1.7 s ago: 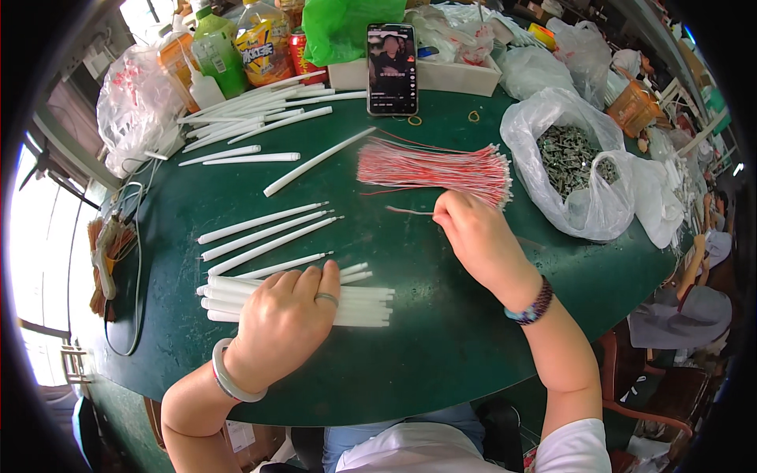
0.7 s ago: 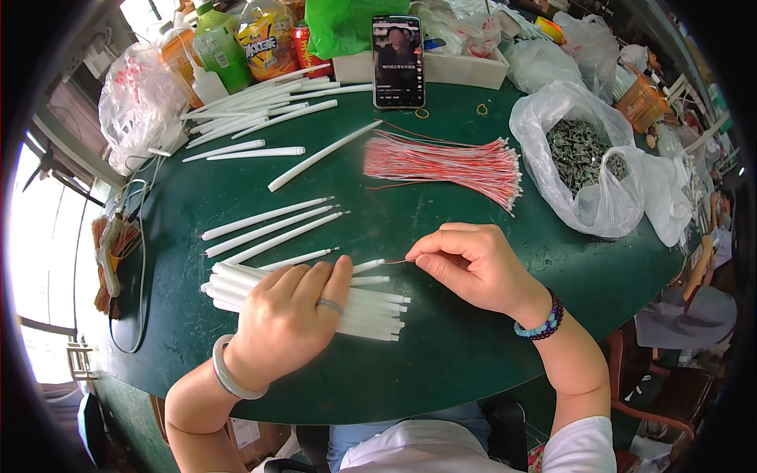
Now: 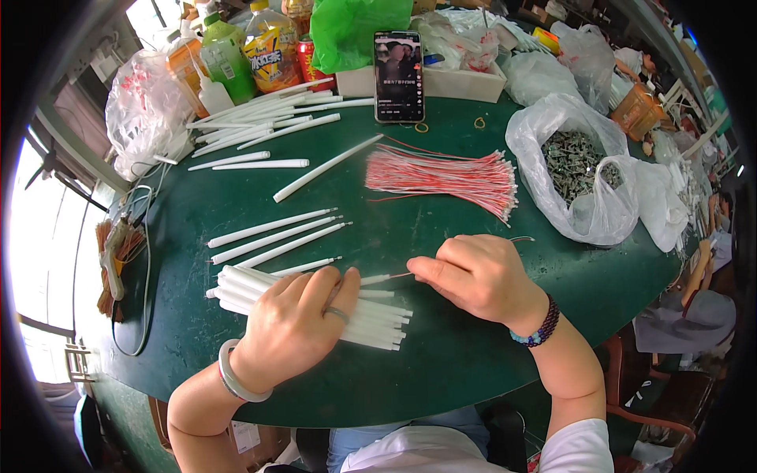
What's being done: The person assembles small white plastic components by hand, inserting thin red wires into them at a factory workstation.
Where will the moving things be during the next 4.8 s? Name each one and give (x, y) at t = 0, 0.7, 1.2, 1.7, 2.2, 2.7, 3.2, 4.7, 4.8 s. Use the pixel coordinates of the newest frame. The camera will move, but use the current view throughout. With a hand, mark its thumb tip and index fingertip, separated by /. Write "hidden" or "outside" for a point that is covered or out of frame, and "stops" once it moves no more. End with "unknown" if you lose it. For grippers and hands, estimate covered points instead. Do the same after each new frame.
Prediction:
bundle of white plastic tubes: (312, 309) (307, 304) (319, 311) (316, 312) (316, 308) (282, 295) (309, 308) stops
white plastic tube: (330, 287) (321, 289) (337, 289) (342, 290) (336, 287) (266, 259) stops
thin red and white wire: (455, 258) (402, 265) hidden hidden hidden hidden hidden hidden hidden
left hand: (330, 313)/(348, 271) (333, 309)/(344, 275) (335, 309)/(349, 276) (334, 316)/(351, 281) (332, 311)/(344, 280) (299, 294)/(303, 279) (329, 315)/(342, 286) (328, 316)/(339, 292) (328, 315)/(337, 295)
right hand: (422, 277)/(420, 267) (426, 271)/(413, 243) (403, 290)/(397, 264) (407, 284)/(409, 275) (403, 280)/(405, 261) (474, 193)/(480, 194) (497, 202)/(502, 195) (476, 223)/(488, 217) (462, 217)/(476, 211)

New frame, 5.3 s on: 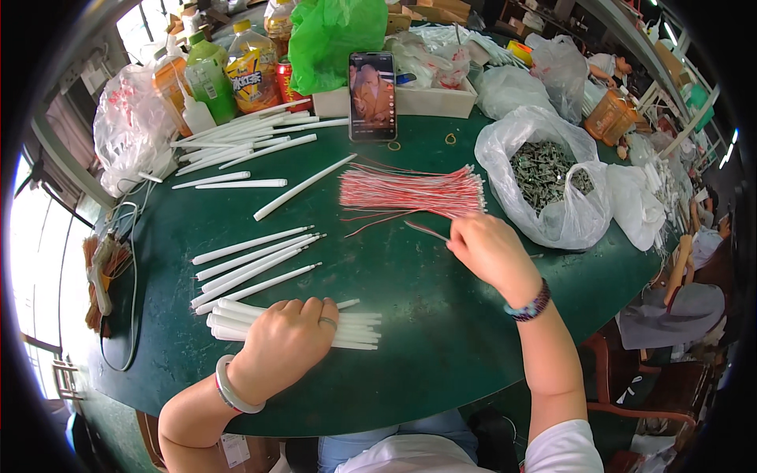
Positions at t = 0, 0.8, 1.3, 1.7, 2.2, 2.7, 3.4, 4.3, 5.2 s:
white plastic tube: (302, 316) (307, 295) (312, 299) (311, 308) (307, 301) (313, 306) (319, 309) (319, 308) (256, 294)
thin red and white wire: (471, 246) (430, 263) (429, 270) (444, 269) (389, 274) hidden hidden hidden hidden
left hand: (315, 331)/(323, 304) (307, 314)/(320, 278) (309, 321)/(323, 283) (313, 328)/(329, 294) (310, 324)/(327, 287) (311, 331)/(330, 293) (316, 336)/(333, 297) (317, 331)/(332, 295) (311, 336)/(315, 313)
right hand: (450, 239)/(460, 236) (406, 271)/(397, 264) (397, 281)/(386, 274) (386, 297)/(364, 268) (407, 281)/(404, 267) (387, 297)/(381, 285) (388, 302)/(387, 289) (384, 296)/(381, 285) (467, 205)/(465, 200)

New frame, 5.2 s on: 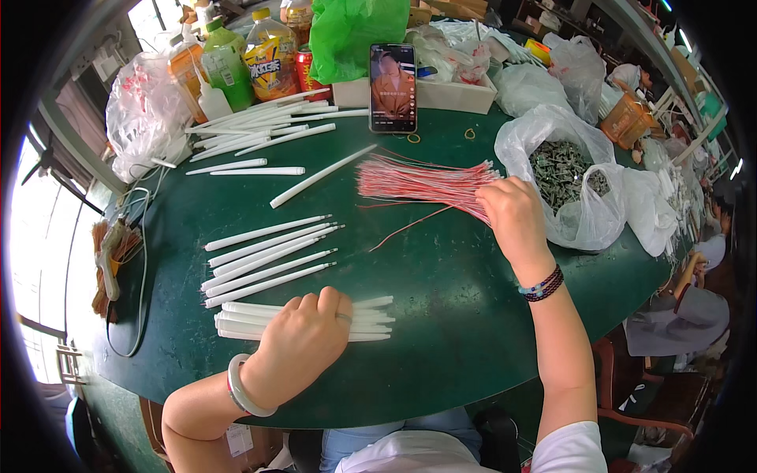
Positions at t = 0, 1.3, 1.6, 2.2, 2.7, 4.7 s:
thin red and white wire: hidden hidden hidden hidden (457, 185) (512, 195)
right hand: (481, 200)/(480, 195) (503, 204)/(506, 202) (512, 205)/(508, 201) (507, 201)/(510, 196) (522, 191)/(518, 187) (570, 190)/(569, 188)

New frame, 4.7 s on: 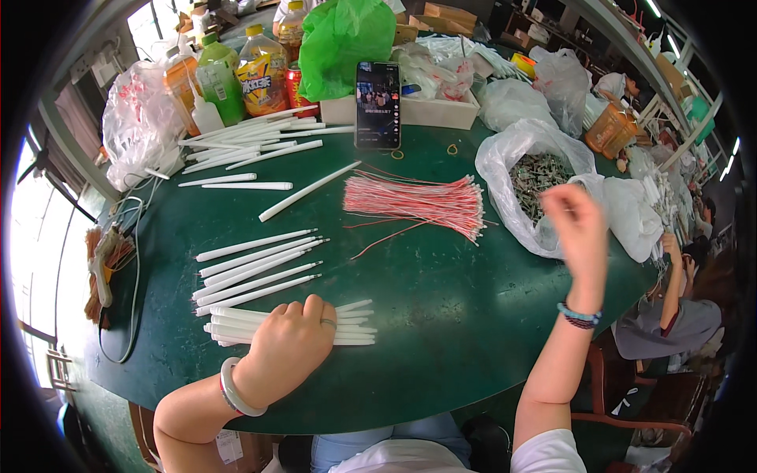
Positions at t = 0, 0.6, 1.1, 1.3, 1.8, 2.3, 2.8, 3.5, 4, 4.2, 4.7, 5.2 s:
white plastic tube: (316, 315) (317, 314) (322, 316) (322, 317) (323, 319) (321, 309) (319, 300) (317, 299) (315, 298) (315, 298) (323, 307) (323, 309)
thin red and white wire: (492, 208) (419, 262) (402, 258) (404, 267) (406, 279) (425, 274) (432, 269) (430, 270) (431, 272) (430, 274) (427, 280) (401, 288)
right hand: (550, 201)/(548, 199) (469, 259)/(472, 257) (464, 261)/(461, 256) (462, 268)/(461, 261) (378, 291)/(384, 278) (399, 277)/(403, 272) (403, 269)/(397, 269) stops

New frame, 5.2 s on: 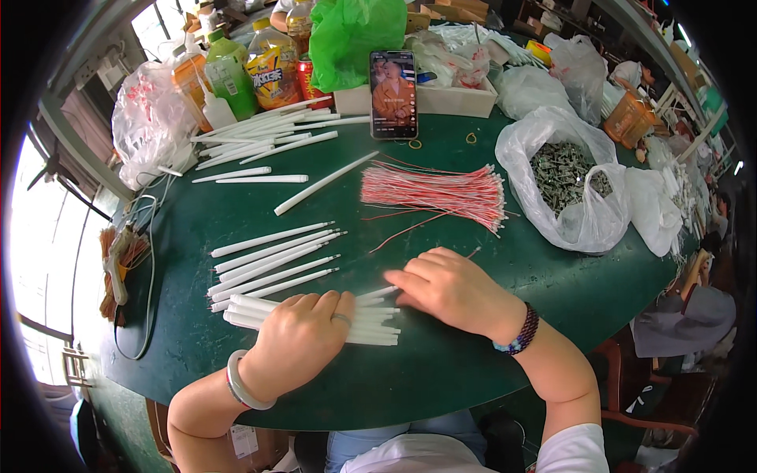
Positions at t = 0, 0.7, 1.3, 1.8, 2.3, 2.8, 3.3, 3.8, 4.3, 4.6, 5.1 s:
bundle of white plastic tubes: (311, 320) (310, 319) (312, 322) (286, 316) (287, 319) (307, 324) (311, 329) (305, 320) (311, 326) stops
white plastic tube: (339, 304) (339, 300) (347, 299) (312, 296) (283, 290) stops
thin red and white wire: hidden hidden hidden hidden hidden (455, 199) (434, 279) (460, 257) (451, 269) (447, 274) (446, 276)
left hand: (329, 328)/(341, 294) (330, 323)/(337, 298) (330, 325)/(339, 296) (304, 316)/(311, 299) (304, 314)/(306, 300) (321, 328)/(332, 297) (323, 333)/(334, 300) (319, 316)/(328, 287) (324, 325)/(337, 286) stops
right hand: (410, 302)/(399, 275) (406, 293)/(398, 272) (409, 286)/(407, 278) (461, 226)/(467, 205) (491, 201)/(497, 197) (508, 207)/(507, 205) (397, 293)/(406, 284) (426, 259)/(425, 247) (422, 273)/(410, 270) (417, 279)/(406, 275) (416, 283)/(406, 278)

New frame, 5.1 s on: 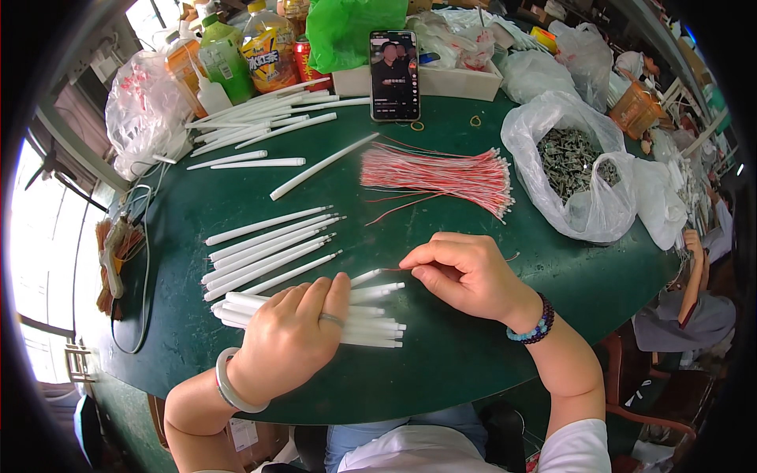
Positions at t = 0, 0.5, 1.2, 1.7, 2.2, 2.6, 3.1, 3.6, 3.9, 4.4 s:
bundle of white plastic tubes: (309, 319) (310, 319) (310, 316) (306, 311) (311, 313) (317, 318) (317, 322) (317, 320) (294, 306) (292, 306)
white plastic tube: (326, 292) (328, 293) (327, 294) (322, 293) (328, 295) (336, 295) (339, 297) (337, 296) (306, 291) (273, 285)
thin red and white wire: (451, 264) (451, 267) (463, 252) (401, 269) (409, 265) hidden hidden hidden hidden hidden
left hand: (324, 319)/(338, 275) (325, 320)/(339, 275) (327, 320)/(344, 276) (327, 320)/(340, 280) (329, 321)/(343, 281) (335, 322)/(349, 281) (333, 326)/(351, 283) (333, 326)/(350, 282) (311, 312)/(320, 286) (307, 308)/(311, 284)
right hand: (419, 271)/(409, 265) (418, 272)/(408, 269) (422, 275)/(411, 264) (420, 286)/(399, 258) (437, 271)/(425, 252) (405, 289)/(394, 264) (403, 287)/(399, 278) (400, 289)/(397, 277) (456, 220)/(463, 204) (486, 197)/(491, 198)

